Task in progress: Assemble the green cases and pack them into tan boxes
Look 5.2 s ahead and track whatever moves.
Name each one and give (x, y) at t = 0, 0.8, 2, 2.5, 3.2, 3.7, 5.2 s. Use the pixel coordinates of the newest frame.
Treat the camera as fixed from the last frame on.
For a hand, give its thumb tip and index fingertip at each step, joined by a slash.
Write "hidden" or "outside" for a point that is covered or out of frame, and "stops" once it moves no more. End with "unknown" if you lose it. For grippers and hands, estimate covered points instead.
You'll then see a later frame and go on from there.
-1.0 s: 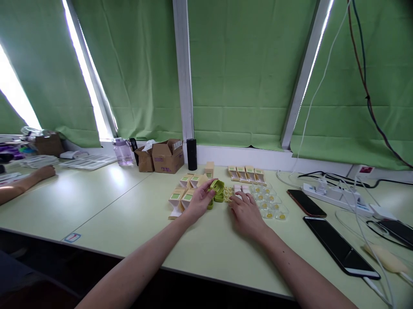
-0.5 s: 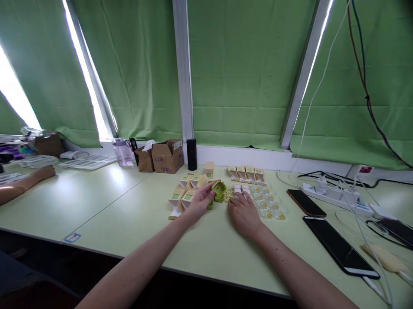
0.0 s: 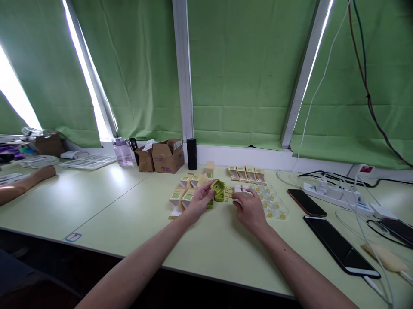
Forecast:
green plastic case: (217, 186) (220, 189) (225, 196) (226, 199) (227, 200) (226, 198) (230, 196)
left hand: (215, 191)/(218, 180) (219, 193)/(221, 183) (225, 203)/(225, 188) (227, 208)/(226, 191) (228, 210)/(226, 193) (226, 205)/(224, 190) (226, 197)/(224, 199)
right hand: (238, 201)/(231, 201) (239, 189)/(237, 193) (234, 199)/(230, 197) (232, 199)/(229, 199) (231, 199)/(229, 203) (234, 204)/(230, 196) (233, 201)/(232, 190)

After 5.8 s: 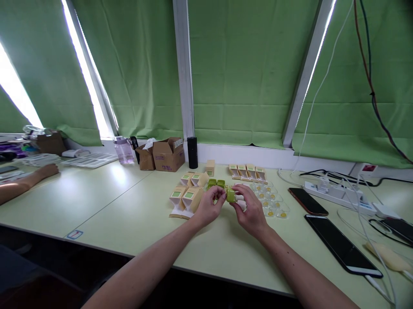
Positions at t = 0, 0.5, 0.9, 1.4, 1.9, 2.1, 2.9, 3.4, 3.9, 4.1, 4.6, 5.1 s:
left hand: (227, 195)/(225, 198) (228, 194)/(224, 197) (227, 194)/(224, 197) (225, 194)/(222, 196) (220, 191)/(221, 190) (223, 197)/(224, 186) (227, 201)/(231, 187) (227, 200)/(231, 187) (227, 200)/(231, 187) (227, 200)/(232, 187) (228, 198)/(229, 185) (225, 192)/(222, 199)
right hand: (233, 200)/(232, 189) (233, 201)/(232, 189) (233, 200)/(232, 188) (233, 200)/(232, 188) (236, 200)/(233, 186) (236, 200)/(232, 186) (234, 202)/(227, 194) (234, 201)/(226, 193) (235, 201)/(225, 195) (234, 201)/(226, 195) (235, 202)/(232, 186) (236, 202)/(230, 188)

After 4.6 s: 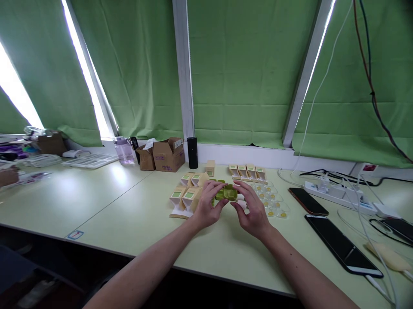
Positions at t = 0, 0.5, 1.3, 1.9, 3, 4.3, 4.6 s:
green plastic case: (230, 193) (229, 193) (232, 194) (230, 194) (220, 185) (222, 190) (222, 190)
pale pink rounded insert: (242, 205) (242, 205) (242, 205) (242, 205) (240, 204) (238, 193) (238, 196)
left hand: (228, 199)/(229, 185) (225, 192)/(222, 200) (228, 201)/(229, 186) (231, 203)/(230, 188) (217, 188)/(219, 180) (220, 190)/(223, 183) (220, 190)/(224, 184)
right hand: (235, 202)/(232, 186) (236, 202)/(230, 188) (237, 197)/(233, 185) (240, 190)/(238, 185) (246, 206)/(243, 204) (239, 196)/(237, 189) (236, 200)/(236, 190)

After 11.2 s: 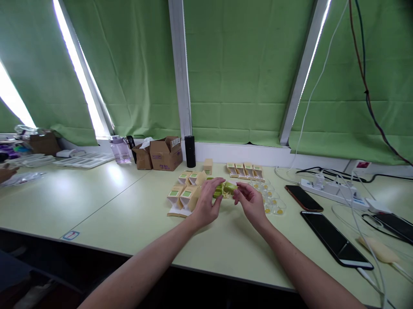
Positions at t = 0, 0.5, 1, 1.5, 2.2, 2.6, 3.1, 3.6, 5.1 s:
green plastic case: (228, 189) (227, 192) (226, 189) (225, 187) (217, 185) stops
clear plastic cover with yellow sticker: (267, 209) (267, 209) (267, 209) (267, 209) (267, 209) (266, 204) (233, 181) (233, 191) (228, 192)
left hand: (221, 195)/(225, 181) (224, 197)/(230, 183) (226, 194)/(224, 182) (228, 194)/(223, 184) (216, 185)/(218, 183) (214, 184)/(216, 183) (212, 182)/(213, 182) (212, 182)/(213, 183) (217, 184)/(219, 186)
right hand: (234, 189)/(234, 185) (235, 188)/(231, 194) (237, 188)/(232, 194) (236, 189)/(232, 192) (264, 197)/(259, 197) (268, 202)/(265, 205) (241, 186)/(240, 178) (239, 190)/(236, 181) (237, 186)/(232, 185)

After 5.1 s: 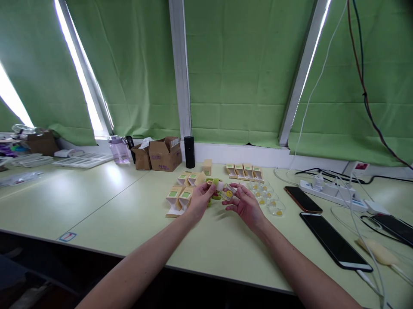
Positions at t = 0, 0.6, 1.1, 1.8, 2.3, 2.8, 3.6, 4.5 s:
green plastic case: (216, 185) (222, 188) (224, 189) (225, 190) (227, 188) (228, 188) (233, 187) (227, 190)
pale pink rounded insert: (220, 186) hidden hidden hidden hidden hidden hidden (230, 193)
left hand: (216, 185)/(218, 187) (223, 190)/(223, 190) (226, 195)/(224, 190) (225, 194)/(223, 186) (228, 198)/(224, 185) (227, 198)/(223, 184) (223, 192)/(221, 186) (228, 200)/(225, 183)
right hand: (237, 187)/(231, 186) (233, 192)/(230, 187) (226, 197)/(227, 187) (228, 196)/(229, 186) (230, 194)/(231, 184) (233, 191)/(231, 183) (239, 187)/(237, 184) (226, 200)/(235, 182)

